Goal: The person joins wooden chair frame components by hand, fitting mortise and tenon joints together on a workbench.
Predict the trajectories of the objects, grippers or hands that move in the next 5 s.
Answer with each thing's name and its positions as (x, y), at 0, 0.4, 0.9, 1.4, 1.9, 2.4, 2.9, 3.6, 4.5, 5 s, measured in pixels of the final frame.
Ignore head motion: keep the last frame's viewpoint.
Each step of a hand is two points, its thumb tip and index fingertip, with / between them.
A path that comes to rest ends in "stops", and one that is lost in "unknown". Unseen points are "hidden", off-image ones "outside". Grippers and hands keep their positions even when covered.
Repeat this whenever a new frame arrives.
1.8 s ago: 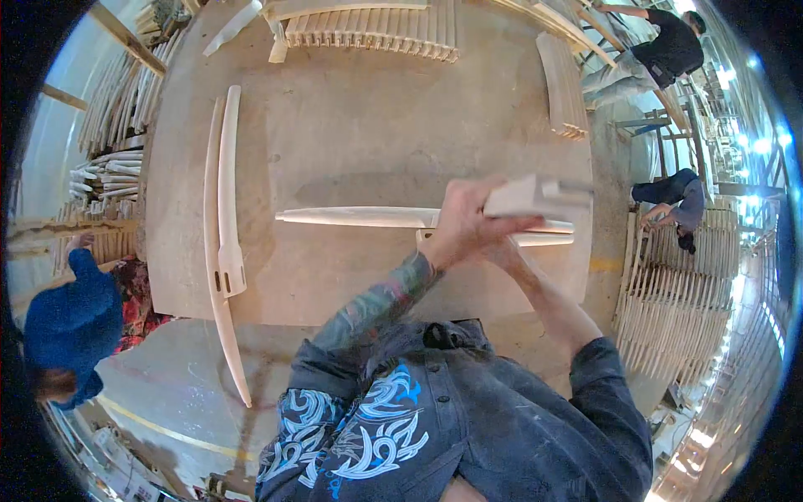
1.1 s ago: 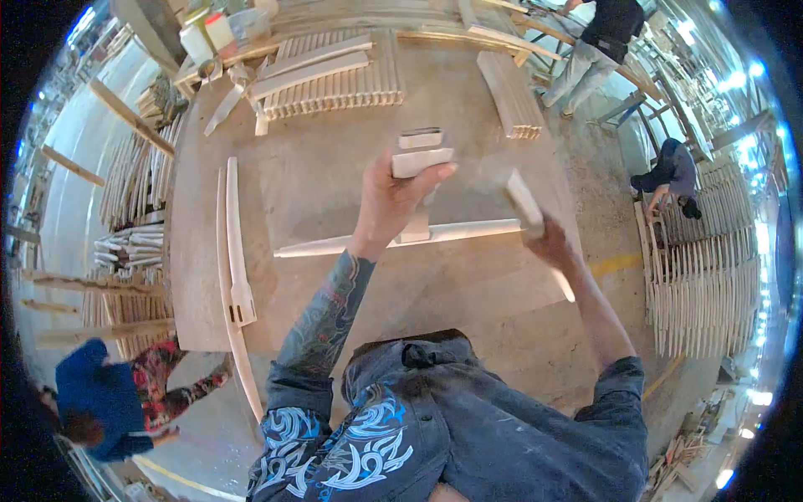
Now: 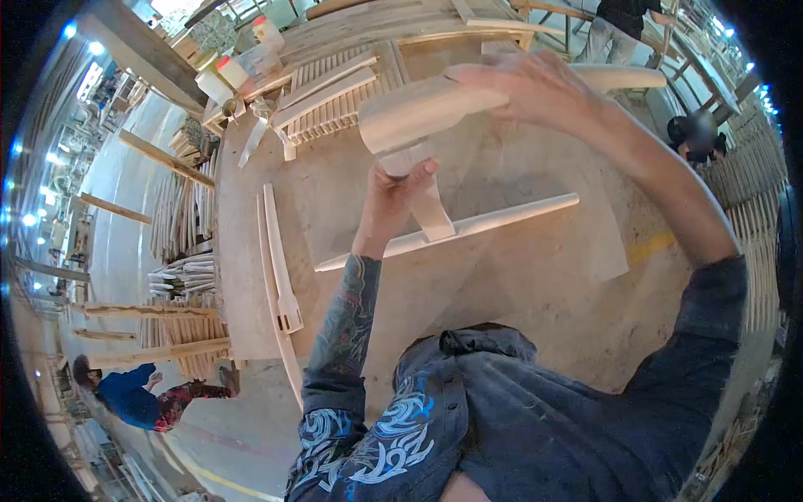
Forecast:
long tapered wooden chair leg: (452, 230) (452, 230) (452, 230) (461, 233) (487, 215) (719, 200) (774, 262) (775, 205) (744, 204) (685, 59)
curved wooden rail with tenons: (422, 195) (411, 183) (406, 174) (404, 290) (466, 308) (723, 271) (770, 264) (766, 186) (734, 136) (655, 37)
short wooden leg with mortise: (527, 85) (514, 89) (468, 95) (526, 332) (539, 408) (686, 363) (757, 281) (745, 185) (676, 91) (633, 54)
left hand: (433, 172)/(429, 161) (397, 27)/(384, 13) (431, 67)/(422, 56) (495, 364)/(479, 343) (481, 403)/(489, 392) (651, 305)/(631, 272) (731, 219)/(725, 208) (755, 197)/(751, 185) (721, 117)/(714, 133) (629, 23)/(627, 37)
right hand: (490, 107)/(454, 76) (496, 101)/(455, 77) (495, 121)/(459, 84) (441, 171)/(455, 158) (468, 212)/(472, 204) (754, 248)/(748, 238) unknown

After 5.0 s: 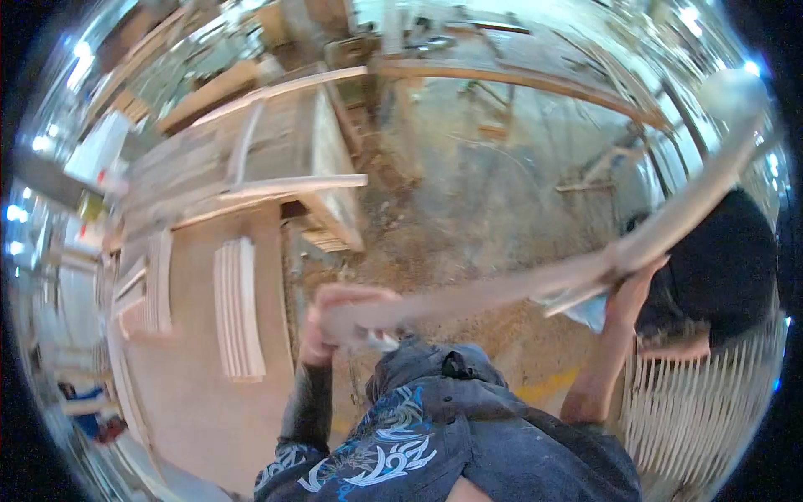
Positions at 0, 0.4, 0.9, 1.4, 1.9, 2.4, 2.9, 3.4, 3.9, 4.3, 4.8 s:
long tapered wooden chair leg: (655, 236) outside (275, 70) (288, 83) (289, 99) stops
curved wooden rail with tenons: (483, 296) (259, 106) (241, 107) (241, 138) (257, 118) hidden hidden hidden hidden hidden hidden
short wooden leg with mortise: (376, 339) (279, 216) (309, 188) (304, 213) (286, 198) stops
left hand: (311, 316)/(376, 293) (188, 231)/(224, 190) (219, 164)/(207, 175) (223, 187)/(217, 185) (283, 146)/(272, 137) (484, 341)/(486, 327) (422, 417)/(419, 412) (421, 464)/(419, 463) (468, 463)/(462, 462) (515, 485)/(508, 479) (527, 485)/(520, 482)
right hand: (662, 261)/(649, 240) (366, 32)/(378, 10) (273, 79)/(275, 71) (319, 95)/(324, 90) (465, 398)/(470, 401) (539, 365)/(540, 360) (465, 494)/(467, 491) (512, 485)/(514, 478) outside outside outside

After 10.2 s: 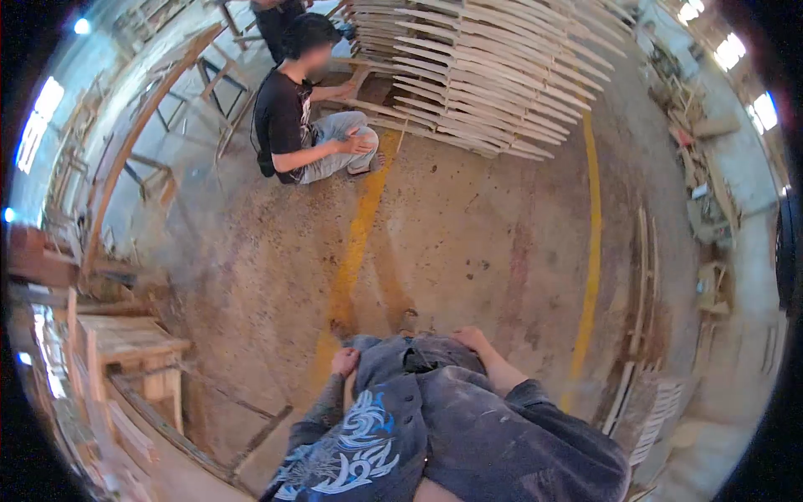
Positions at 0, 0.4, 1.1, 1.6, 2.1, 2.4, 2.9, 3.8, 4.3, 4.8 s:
left hand: (360, 352)/(357, 353) (358, 351)/(356, 351) (356, 352)/(355, 353) (357, 352)/(354, 353) (356, 352)/(353, 353) (359, 351)/(358, 355) (364, 382)/(355, 389) (391, 490)/(391, 485) outside outside
right hand: (448, 340)/(450, 335) (450, 333)/(452, 330) (449, 334)/(452, 331) (446, 335)/(451, 331) (454, 336)/(454, 332) (451, 339)/(453, 337) (449, 343)/(449, 338) (385, 436)/(389, 430) (349, 481)/(351, 472) outside

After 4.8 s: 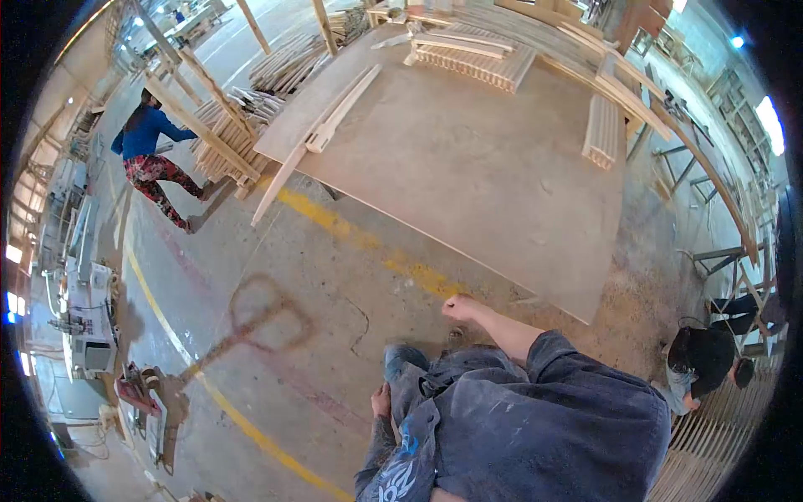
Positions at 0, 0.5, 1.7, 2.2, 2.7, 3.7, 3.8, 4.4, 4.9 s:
long tapered wooden chair leg: (305, 142) (305, 142) (322, 118) (448, 149) (494, 160) stops
short wooden leg with mortise: (345, 107) (345, 107) (449, 176) (505, 211) stops
curved wooden rail with tenons: hidden hidden hidden hidden hidden (573, 125) (564, 128) (545, 116) (552, 136)
left hand: (384, 382)/(388, 382) (283, 236)/(280, 233) (299, 149)/(301, 133) (412, 154)/(426, 137) (458, 151)/(476, 137) (486, 151)/(501, 125) (509, 158)/(525, 126) (558, 131)/(550, 104) (551, 145)/(560, 119)
right hand: (445, 310)/(445, 310) (335, 170)/(335, 164) (422, 181)/(424, 167) (489, 216)/(489, 201) (491, 204)/(494, 191) (558, 148)/(559, 157) (546, 150)/(549, 161) (566, 166)/(563, 174) (549, 175)/(546, 181)

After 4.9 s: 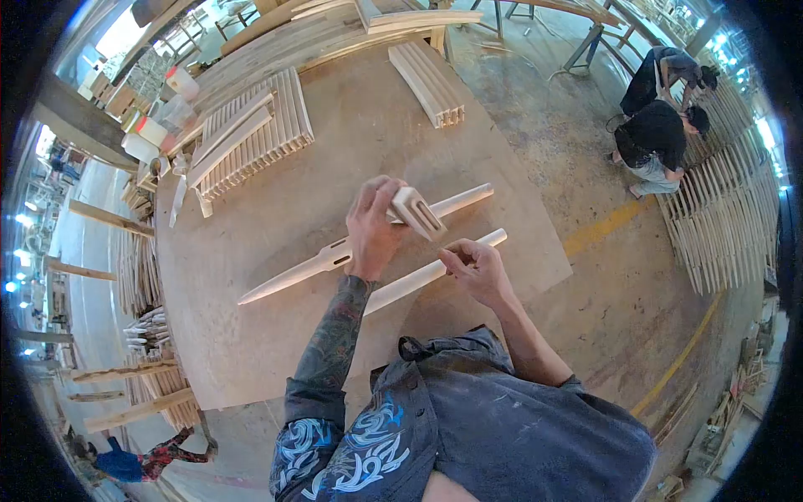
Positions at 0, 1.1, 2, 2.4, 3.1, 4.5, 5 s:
curved wooden rail with tenons: (409, 211) (405, 204) (405, 210) (416, 202) (413, 193) (400, 240) (372, 212)
left hand: (416, 217)/(401, 184) (411, 276)/(395, 248) (392, 263)/(379, 240) (403, 256)/(385, 232) (420, 219)/(422, 176) (392, 232)/(397, 199) (362, 225)/(362, 214)
right hand: (444, 255)/(444, 256) (441, 253)/(420, 258) (440, 255)/(449, 235) (449, 242)/(451, 228) (438, 259)/(448, 219) (427, 263)/(418, 261) (371, 263)/(367, 249)

